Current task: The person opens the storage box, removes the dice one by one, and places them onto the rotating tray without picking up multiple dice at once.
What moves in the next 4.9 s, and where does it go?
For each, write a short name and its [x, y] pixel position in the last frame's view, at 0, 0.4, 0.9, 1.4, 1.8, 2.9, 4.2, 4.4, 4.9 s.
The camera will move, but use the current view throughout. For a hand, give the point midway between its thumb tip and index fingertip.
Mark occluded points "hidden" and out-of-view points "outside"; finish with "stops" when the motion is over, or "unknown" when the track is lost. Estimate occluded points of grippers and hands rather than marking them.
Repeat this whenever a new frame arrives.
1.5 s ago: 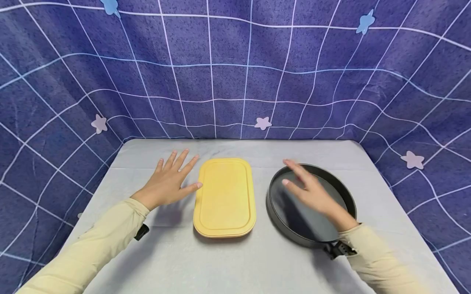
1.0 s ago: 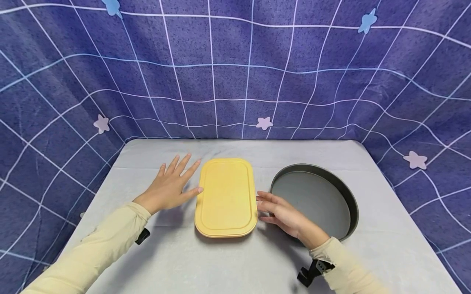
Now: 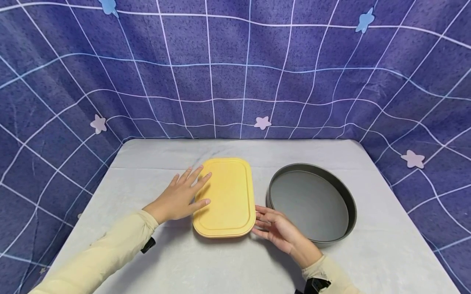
yellow plastic lid: [224, 197] [224, 197] [224, 197] [224, 196] [224, 196] [224, 195] [218, 185] [217, 182] [217, 163]
left hand: [206, 187] [225, 213] [229, 230] [228, 229] [227, 229] [224, 228] [216, 208] [213, 202] [191, 178]

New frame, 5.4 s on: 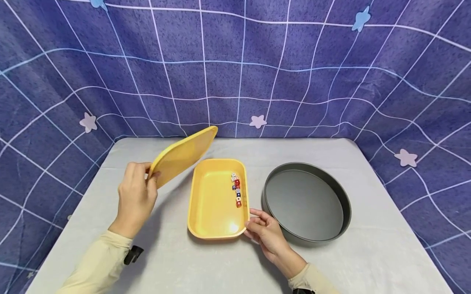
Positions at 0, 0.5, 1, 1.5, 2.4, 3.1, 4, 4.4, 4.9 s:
yellow plastic lid: [183, 157] [161, 171] [153, 186] [154, 200] stops
left hand: [150, 170] [130, 189] [130, 209] [137, 227] [139, 235] [136, 240] [136, 240] [142, 214] [171, 196]
right hand: [242, 217] [242, 217] [242, 217] [241, 218] [240, 218] [240, 219] [240, 219] [240, 219] [273, 194]

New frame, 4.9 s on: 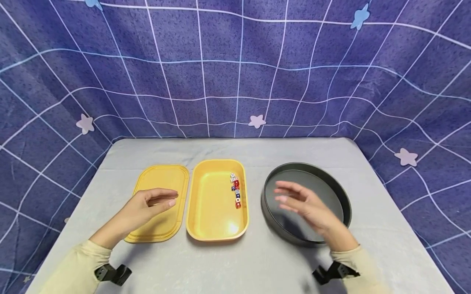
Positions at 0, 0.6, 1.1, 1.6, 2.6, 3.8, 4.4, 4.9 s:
left hand: [170, 197] [186, 198] [196, 199] [206, 196] [223, 196] [232, 206] stops
right hand: [274, 193] [343, 180] [339, 191] [337, 194] [332, 185] [333, 188] stops

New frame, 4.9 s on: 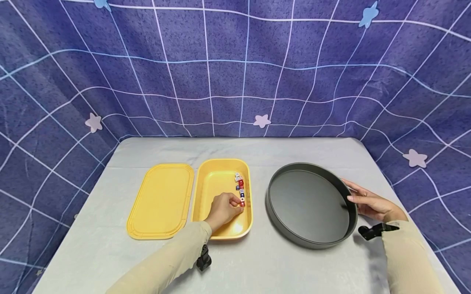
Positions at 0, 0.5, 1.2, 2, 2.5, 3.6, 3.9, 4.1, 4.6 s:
red die: [242, 204] [242, 204] [240, 203] [267, 187] [300, 193] [305, 207] stops
left hand: [237, 207] [237, 207] [234, 206] [263, 191] [295, 196] [301, 209] [301, 209] [302, 206] [307, 199]

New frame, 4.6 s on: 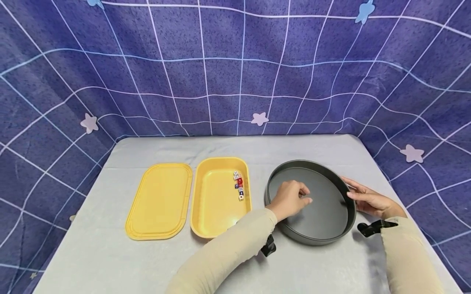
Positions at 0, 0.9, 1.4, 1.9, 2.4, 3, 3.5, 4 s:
left hand: [306, 196] [273, 180] [246, 180] [232, 189] [233, 197] stops

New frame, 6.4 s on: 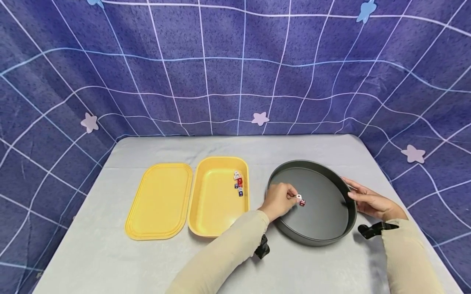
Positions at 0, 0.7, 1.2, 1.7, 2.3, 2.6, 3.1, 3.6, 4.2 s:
left hand: [294, 198] [294, 200] [294, 195] [293, 193] [278, 186] [264, 183] [241, 187] [235, 196] [236, 196]

